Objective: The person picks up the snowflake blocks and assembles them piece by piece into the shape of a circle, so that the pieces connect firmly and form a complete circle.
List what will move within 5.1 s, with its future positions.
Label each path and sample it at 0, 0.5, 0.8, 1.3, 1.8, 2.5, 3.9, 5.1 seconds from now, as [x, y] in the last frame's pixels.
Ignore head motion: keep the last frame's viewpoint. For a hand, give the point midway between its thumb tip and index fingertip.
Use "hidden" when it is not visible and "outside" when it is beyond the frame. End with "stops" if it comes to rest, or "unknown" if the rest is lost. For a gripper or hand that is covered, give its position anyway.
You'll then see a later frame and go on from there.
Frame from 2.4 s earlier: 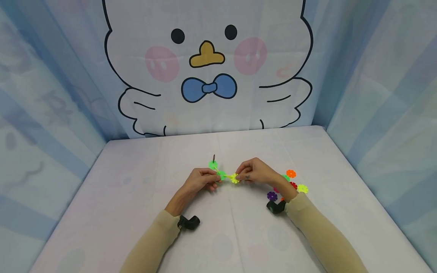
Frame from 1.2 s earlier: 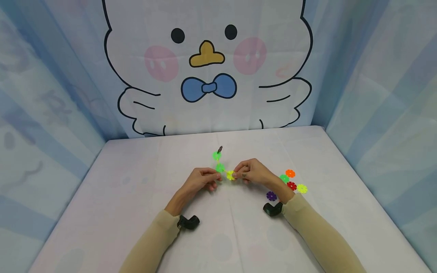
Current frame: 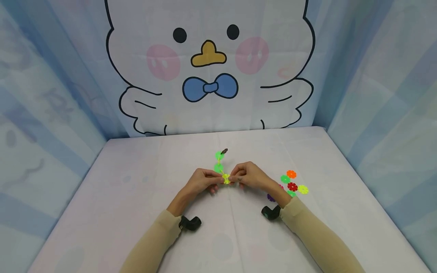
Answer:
pink snowflake block: [278, 189] [278, 189] [278, 189] [278, 188] [278, 187] [272, 183] [234, 180] [230, 176]
right hand: [231, 178] [247, 175] [262, 180] [279, 188] [279, 188] [272, 180] [238, 179] [235, 179]

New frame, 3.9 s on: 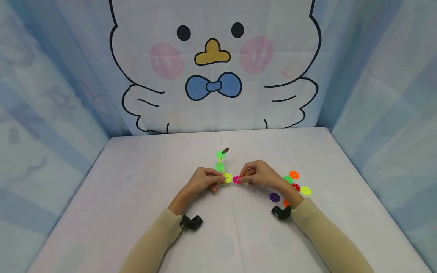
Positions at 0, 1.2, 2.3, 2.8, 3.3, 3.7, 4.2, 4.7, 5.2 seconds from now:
right hand: [241, 179] [237, 179] [236, 180] [235, 179] [237, 177] [250, 180] [271, 194] [275, 198] [275, 196]

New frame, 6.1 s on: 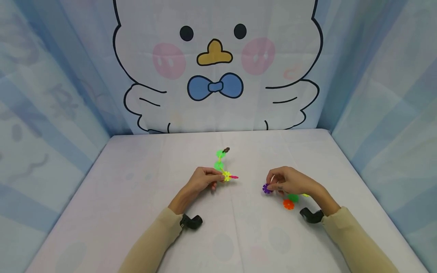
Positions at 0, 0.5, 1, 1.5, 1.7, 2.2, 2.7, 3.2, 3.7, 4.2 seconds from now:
curved chain of snowflake blocks: [219, 165] [220, 166] [219, 166] [220, 166] [220, 166] [219, 166] [219, 166] [220, 165] [222, 163] [227, 156]
purple snowflake block: [267, 189] [253, 182] [243, 180] [241, 180] [241, 180] [240, 181] [239, 181] [239, 182] [237, 184] [233, 181]
right hand: [269, 188] [256, 181] [245, 178] [243, 178] [243, 179] [242, 180] [242, 180] stops

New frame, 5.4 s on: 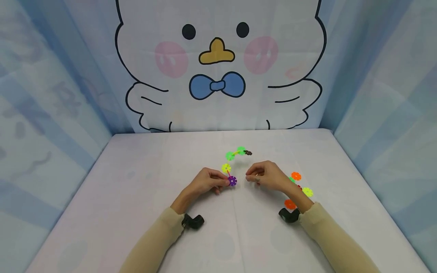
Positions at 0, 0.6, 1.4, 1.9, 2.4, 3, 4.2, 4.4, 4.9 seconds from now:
orange snowflake block: [296, 176] [296, 176] [296, 176] [296, 175] [281, 172] [251, 178] [237, 180] stops
right hand: [248, 178] [283, 170] [297, 177] [298, 174] [285, 173] [256, 180] [241, 182] stops

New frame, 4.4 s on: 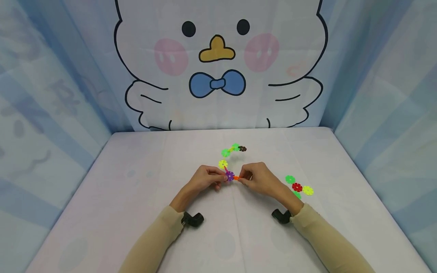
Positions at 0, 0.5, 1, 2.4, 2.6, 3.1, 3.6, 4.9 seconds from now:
right hand: [240, 181] [239, 179] [239, 179] [243, 178] [251, 176] [279, 173] [290, 181] [288, 177]

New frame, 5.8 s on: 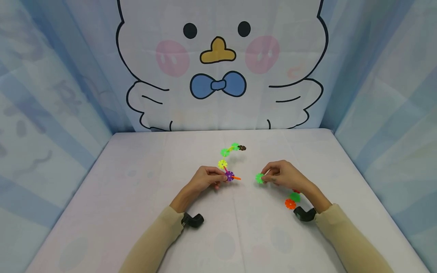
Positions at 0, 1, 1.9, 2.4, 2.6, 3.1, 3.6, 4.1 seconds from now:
pink snowflake block: [226, 169] [226, 170] [225, 170] [225, 171] [224, 171] [224, 172] [224, 169] [215, 165]
purple snowflake block: [229, 176] [229, 176] [229, 177] [228, 178] [228, 177] [228, 178] [227, 175] [217, 171]
orange snowflake block: [237, 178] [237, 178] [236, 179] [235, 181] [235, 180] [234, 180] [233, 179] [224, 177]
green snowflake block: [260, 178] [244, 180] [243, 181] [242, 183] [242, 182] [241, 183] [239, 182] [230, 180]
right hand: [262, 178] [246, 179] [246, 181] [245, 182] [244, 182] [244, 182] [242, 181] [233, 179]

